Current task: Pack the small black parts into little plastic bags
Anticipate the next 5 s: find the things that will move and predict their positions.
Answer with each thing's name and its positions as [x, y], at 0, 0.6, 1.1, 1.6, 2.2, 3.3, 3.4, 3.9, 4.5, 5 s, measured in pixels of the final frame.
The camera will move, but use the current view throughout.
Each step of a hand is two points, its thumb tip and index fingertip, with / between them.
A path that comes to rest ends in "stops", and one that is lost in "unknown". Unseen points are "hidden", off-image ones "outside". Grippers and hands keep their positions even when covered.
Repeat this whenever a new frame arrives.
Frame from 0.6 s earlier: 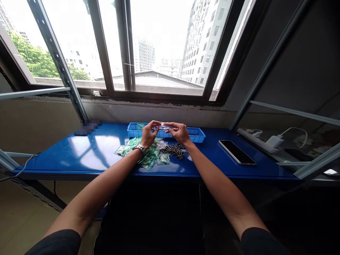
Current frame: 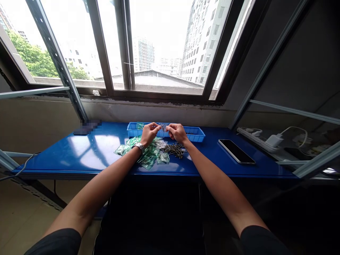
small clear plastic bag: [164, 128] [163, 128] [163, 128] [173, 121] hidden hidden hidden hidden hidden hidden
right hand: [166, 126]/[167, 132] [166, 126]/[163, 127] [166, 126]/[164, 129] [174, 121]/[173, 124] [164, 140]/[159, 137] [167, 126]/[168, 129] [168, 124]/[169, 127] [165, 127]/[167, 128] [165, 128]/[164, 125] [166, 127]/[165, 122]

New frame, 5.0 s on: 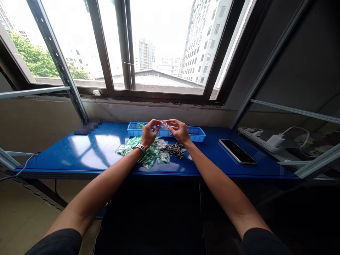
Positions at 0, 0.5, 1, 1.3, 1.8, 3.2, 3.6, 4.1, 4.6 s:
small clear plastic bag: hidden hidden hidden hidden hidden hidden [163, 137] [166, 125] [164, 126]
right hand: [166, 127]/[165, 122] [166, 126]/[165, 123] [166, 127]/[167, 131] [166, 127]/[165, 130] [167, 125]/[165, 123] [163, 142]/[162, 140] [163, 137]/[164, 138] [171, 122]/[170, 125] [166, 127]/[167, 130]

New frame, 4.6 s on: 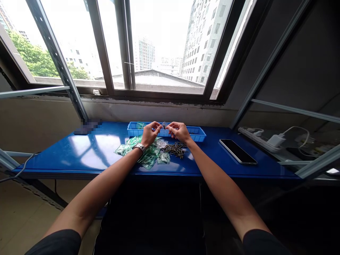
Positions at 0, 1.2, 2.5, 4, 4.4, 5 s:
right hand: [166, 127]/[167, 130] [167, 126]/[165, 122] [167, 127]/[166, 130] [171, 123]/[169, 125] [162, 141]/[163, 141] [164, 134]/[165, 136]

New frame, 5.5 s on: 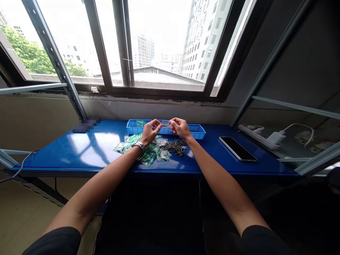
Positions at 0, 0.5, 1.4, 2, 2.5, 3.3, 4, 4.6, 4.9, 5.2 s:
small clear plastic bag: [165, 124] [163, 124] [164, 123] [163, 124] [163, 126] [163, 123] [171, 119] [168, 122] stops
left hand: [164, 125]/[161, 127] [161, 123]/[159, 127] [161, 124]/[161, 123] [162, 123]/[161, 123] [161, 125]/[158, 129] [162, 124]/[161, 122] [158, 121]/[160, 128] stops
right hand: [169, 120]/[170, 124] [165, 125]/[165, 127] [166, 124]/[164, 118] [166, 123]/[164, 120] [166, 123]/[165, 130] [166, 124]/[164, 119] [174, 118]/[173, 121] [161, 144]/[162, 141] [163, 141]/[163, 141] [164, 130]/[163, 134]

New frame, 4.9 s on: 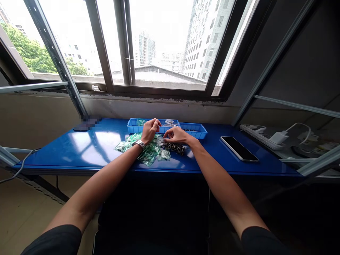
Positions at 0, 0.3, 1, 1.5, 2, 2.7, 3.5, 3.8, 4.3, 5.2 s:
small clear plastic bag: [163, 139] [162, 132] [164, 124] [163, 122] [164, 123] [165, 124] [164, 122] [164, 123] [169, 122] [169, 122]
right hand: [163, 140]/[164, 140] [165, 129]/[164, 133] [166, 124]/[166, 126] [167, 124]/[164, 121] [167, 123]/[164, 120] [167, 123]/[167, 129] [167, 123]/[164, 120] [166, 125]/[166, 130] [170, 119]/[168, 122] [162, 142]/[163, 139]

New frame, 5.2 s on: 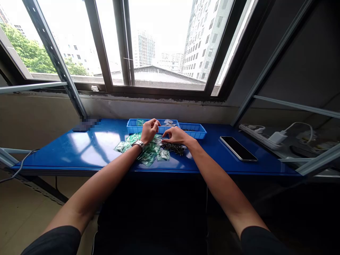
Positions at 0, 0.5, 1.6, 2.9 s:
left hand: [159, 121]/[160, 127] [159, 121]/[160, 127] [164, 124]/[162, 127] [161, 123]/[162, 119]
right hand: [161, 142]/[163, 139] [162, 142]/[162, 141] [169, 119]/[170, 122] [168, 122]/[166, 119]

